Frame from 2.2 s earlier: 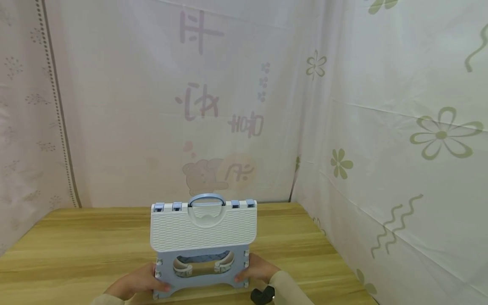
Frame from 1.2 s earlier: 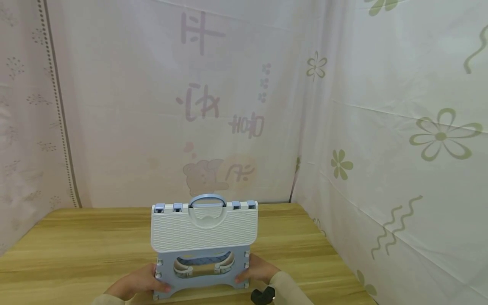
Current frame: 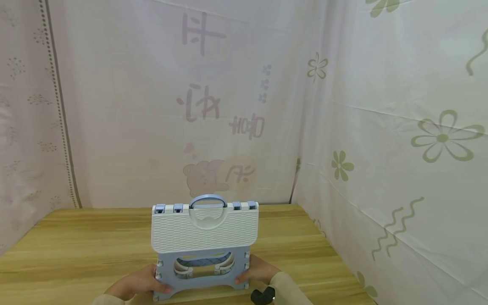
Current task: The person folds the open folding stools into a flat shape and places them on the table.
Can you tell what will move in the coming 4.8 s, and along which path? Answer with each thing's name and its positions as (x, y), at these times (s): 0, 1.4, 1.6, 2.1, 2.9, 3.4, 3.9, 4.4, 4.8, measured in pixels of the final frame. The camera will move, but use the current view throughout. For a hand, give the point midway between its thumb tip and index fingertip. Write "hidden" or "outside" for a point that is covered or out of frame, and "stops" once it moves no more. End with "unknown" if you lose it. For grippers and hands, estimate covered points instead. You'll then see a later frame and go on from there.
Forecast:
right hand: (242, 266) (241, 266) (241, 266) (241, 265) (241, 266) (249, 275) stops

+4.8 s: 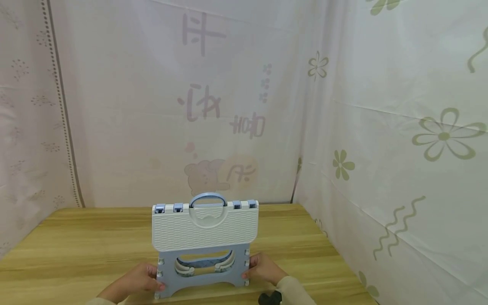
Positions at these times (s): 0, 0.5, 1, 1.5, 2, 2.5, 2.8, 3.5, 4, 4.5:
left hand: (174, 286) (173, 286) (173, 286) (174, 285) (167, 274) (171, 270) stops
right hand: (251, 274) (251, 275) (250, 274) (251, 274) (257, 256) (249, 263) stops

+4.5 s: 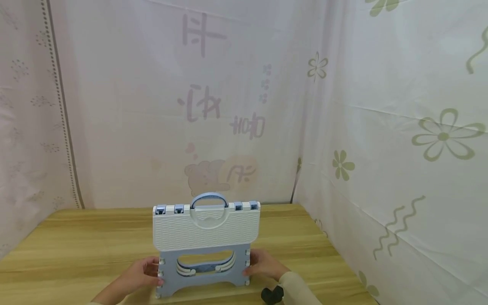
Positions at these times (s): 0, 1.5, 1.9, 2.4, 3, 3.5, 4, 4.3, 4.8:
left hand: (172, 274) (172, 274) (172, 276) (172, 276) (177, 274) (179, 277) (179, 278) stops

